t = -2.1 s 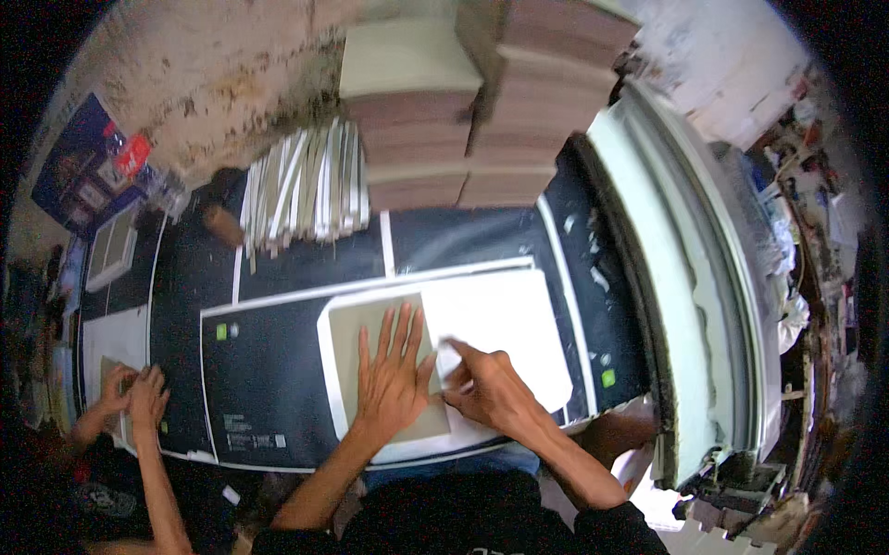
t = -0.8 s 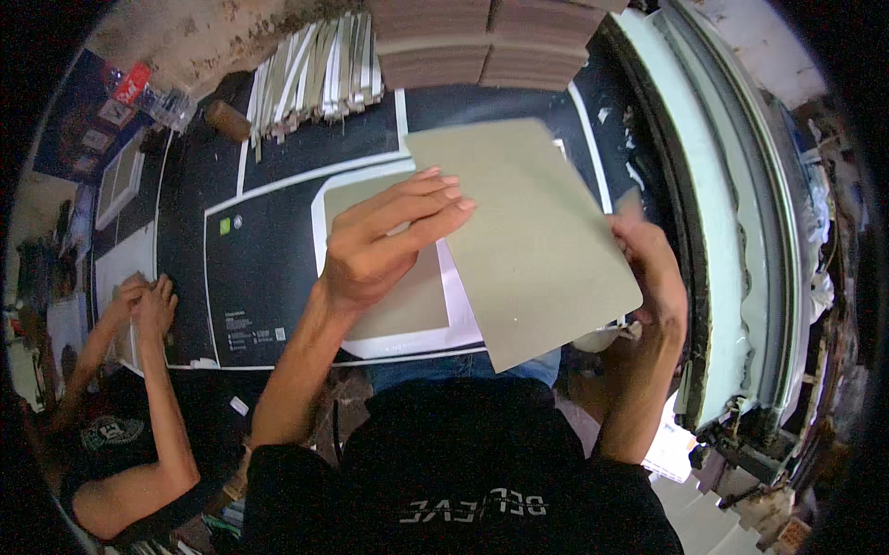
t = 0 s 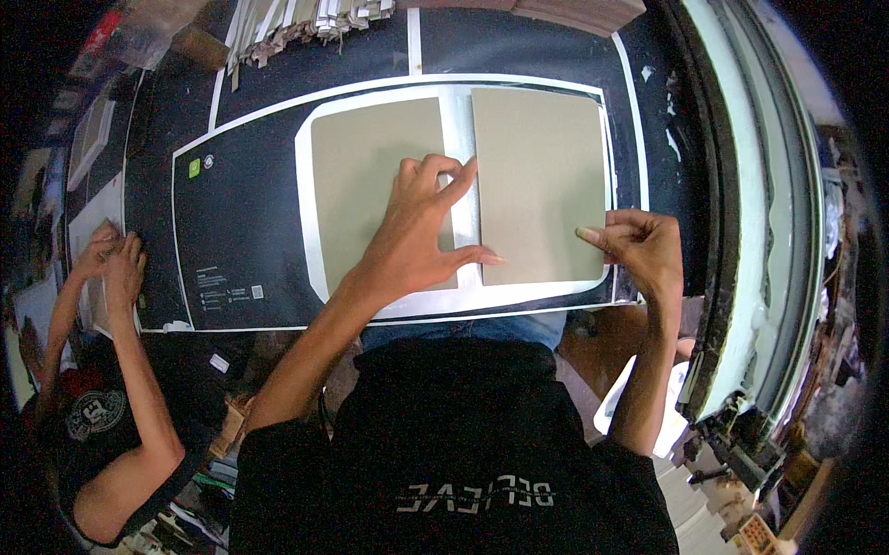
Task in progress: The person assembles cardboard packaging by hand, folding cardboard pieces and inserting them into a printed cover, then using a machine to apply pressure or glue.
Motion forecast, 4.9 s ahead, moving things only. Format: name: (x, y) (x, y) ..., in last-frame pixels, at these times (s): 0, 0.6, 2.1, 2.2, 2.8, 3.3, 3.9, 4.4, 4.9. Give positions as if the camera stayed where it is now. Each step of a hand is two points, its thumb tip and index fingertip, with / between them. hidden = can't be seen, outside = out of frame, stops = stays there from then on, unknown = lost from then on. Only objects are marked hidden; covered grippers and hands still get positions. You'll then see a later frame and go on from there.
narrow white spine strip: hidden hidden hidden hidden hidden hidden hidden outside (525, 173)
left hand: (494, 267)/(473, 166) (491, 266)/(484, 153) (495, 242)/(489, 144) unknown
right hand: (586, 233)/(601, 225) (584, 233)/(602, 230) (525, 255)/(543, 151) (524, 254)/(542, 152) unknown

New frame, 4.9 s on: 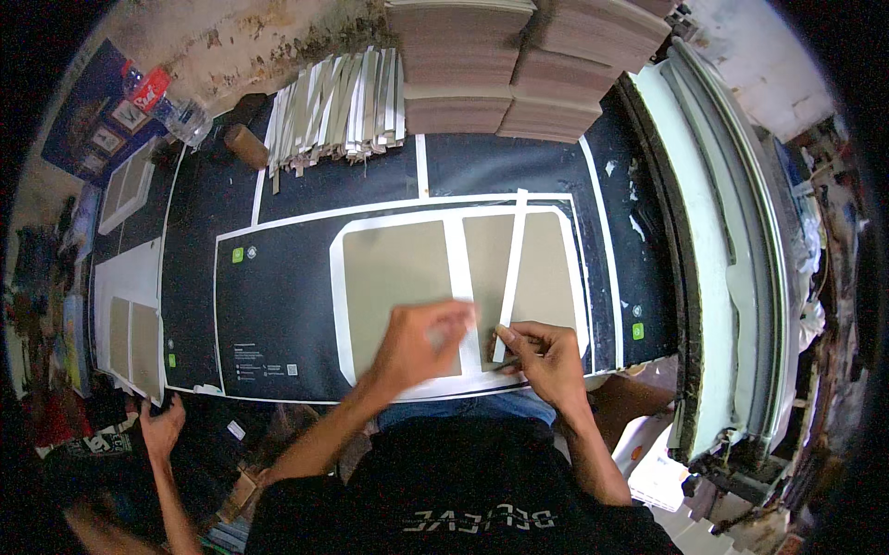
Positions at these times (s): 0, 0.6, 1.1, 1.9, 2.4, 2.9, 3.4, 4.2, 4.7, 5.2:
narrow white spine strip: (511, 275) (466, 298) stops
left hand: (468, 324)/(467, 302) (466, 301)/(458, 245) (463, 303)/(458, 244) (461, 308)/(462, 240) (461, 311)/(462, 242) (464, 311)/(459, 245) (464, 304)/(455, 243) (461, 301)/(457, 237) stops
right hand: (500, 333)/(497, 334) (482, 352)/(476, 356) (476, 349)/(475, 355) (481, 352)/(494, 345) (478, 350)/(496, 346) (486, 342)/(498, 341) (483, 288)/(476, 241) (482, 289)/(474, 238) (480, 288)/(475, 238) (477, 367)/(490, 266)

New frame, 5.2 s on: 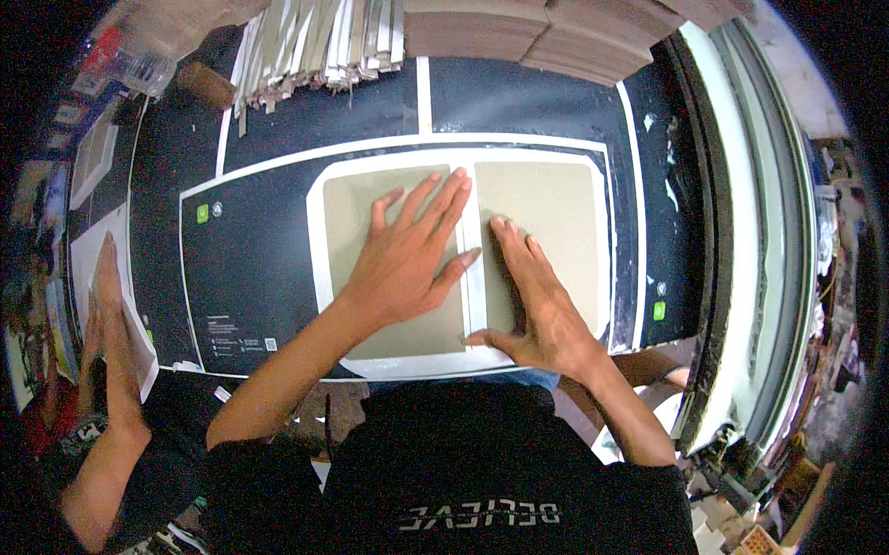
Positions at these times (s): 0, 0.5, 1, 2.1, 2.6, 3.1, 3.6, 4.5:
left hand: (468, 253)/(464, 184) (462, 236)/(462, 179) (556, 191)/(553, 147) (557, 156)/(561, 123) (556, 166)/(566, 124) (555, 198)/(570, 150) (556, 204)/(568, 160) (551, 193)/(561, 142)
right hand: (481, 339)/(506, 223) (476, 329)/(502, 223) (589, 181)/(591, 153) (588, 180)/(585, 166) (569, 210)/(571, 201) (607, 207)/(619, 174) (591, 185)/(591, 115) (566, 189)/(581, 112)

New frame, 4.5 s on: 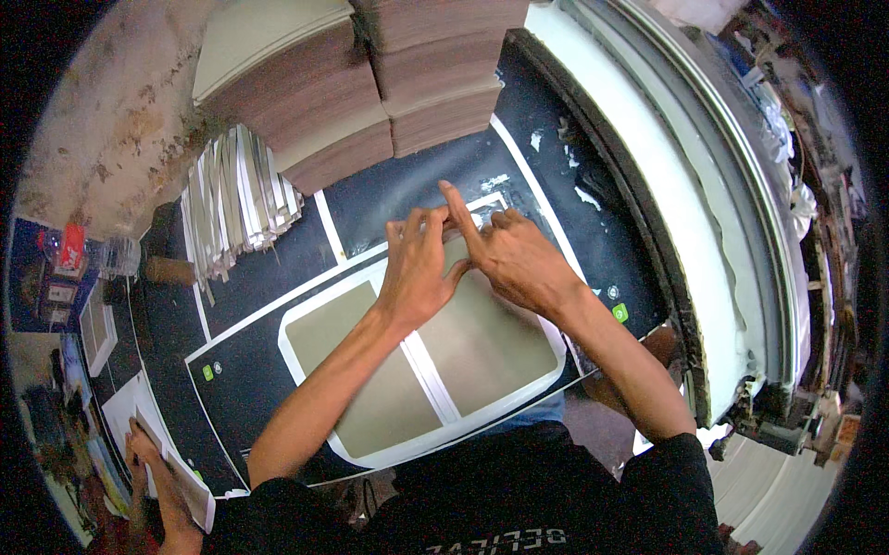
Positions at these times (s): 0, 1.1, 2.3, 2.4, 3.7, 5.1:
left hand: (470, 259)/(455, 212) (473, 268)/(464, 229) (472, 267)/(470, 228) (473, 267)/(471, 228) (464, 268)/(476, 229) (324, 331)/(289, 315)
right hand: (482, 249)/(456, 178) (502, 239)/(476, 164) (496, 235)/(482, 171) (498, 233)/(484, 168) (474, 319)/(488, 266) (361, 361)/(355, 348)

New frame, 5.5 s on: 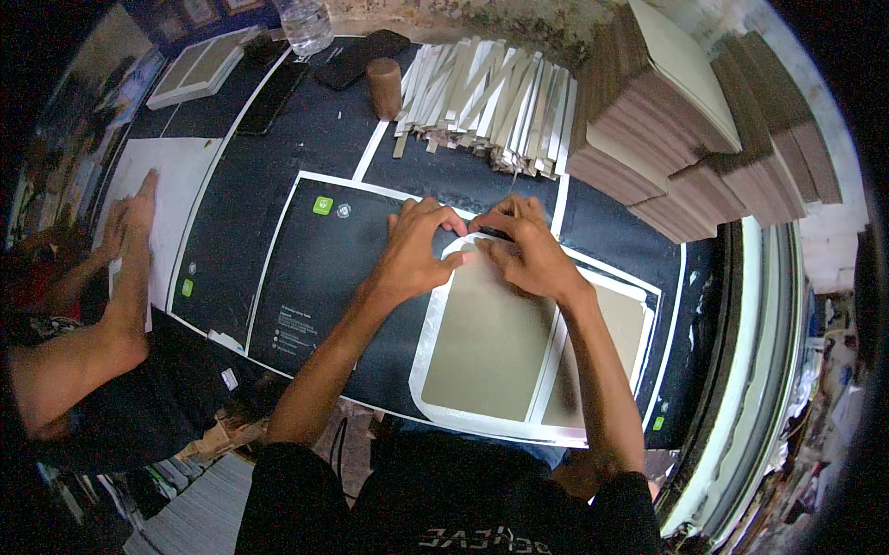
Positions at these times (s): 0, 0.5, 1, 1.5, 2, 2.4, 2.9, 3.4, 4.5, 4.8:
left hand: (462, 258)/(455, 231) (459, 257)/(458, 236) (459, 267)/(454, 233) (458, 267)/(454, 233) (456, 266)/(453, 234) (457, 263)/(448, 236) (459, 264)/(449, 238) (459, 263)/(448, 217) (453, 251)/(429, 202) (451, 252)/(428, 203)
right hand: (487, 247)/(478, 228) (485, 237)/(475, 219) (486, 250)/(473, 229) (487, 264)/(479, 247) (493, 290)/(492, 279) (481, 256)/(474, 238) (486, 262)/(475, 241) (498, 285)/(480, 250) (485, 252)/(449, 202) (477, 262)/(438, 214)

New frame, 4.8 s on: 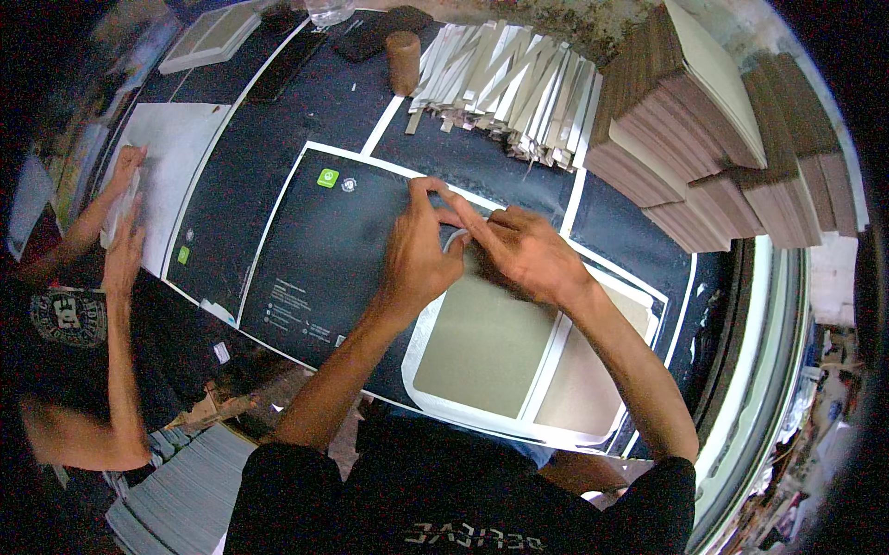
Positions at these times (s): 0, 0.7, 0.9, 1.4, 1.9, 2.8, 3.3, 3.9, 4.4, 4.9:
grey cardboard panel: (488, 330) (488, 330) (488, 330) (488, 330) (488, 330) (488, 330) (488, 330) (488, 330) (488, 330) (488, 363)
narrow white spine strip: (549, 350) (549, 350) (549, 350) (549, 350) (549, 350) (549, 350) (549, 350) (549, 350) (549, 350) (550, 368)
white paper cover sheet: (547, 348) (547, 348) (547, 348) (547, 348) (547, 348) (547, 348) (547, 348) (547, 348) (547, 348) (547, 374)
left hand: (458, 237)/(439, 184) (458, 241)/(445, 181) (460, 243)/(446, 180) (451, 241)/(435, 187) (453, 242)/(436, 186) (477, 284)/(479, 226) (474, 283)/(476, 228) (462, 312)/(455, 287) (371, 378)/(389, 412) (337, 378)/(392, 383)
right hand: (485, 249)/(449, 196) (497, 290)/(505, 231) (492, 279)/(507, 208) (492, 245)/(477, 214) (493, 246)/(471, 223) (500, 285)/(495, 238) (496, 283)/(502, 236) (484, 310)/(484, 270) (459, 290)/(487, 227) (444, 418)/(473, 321)

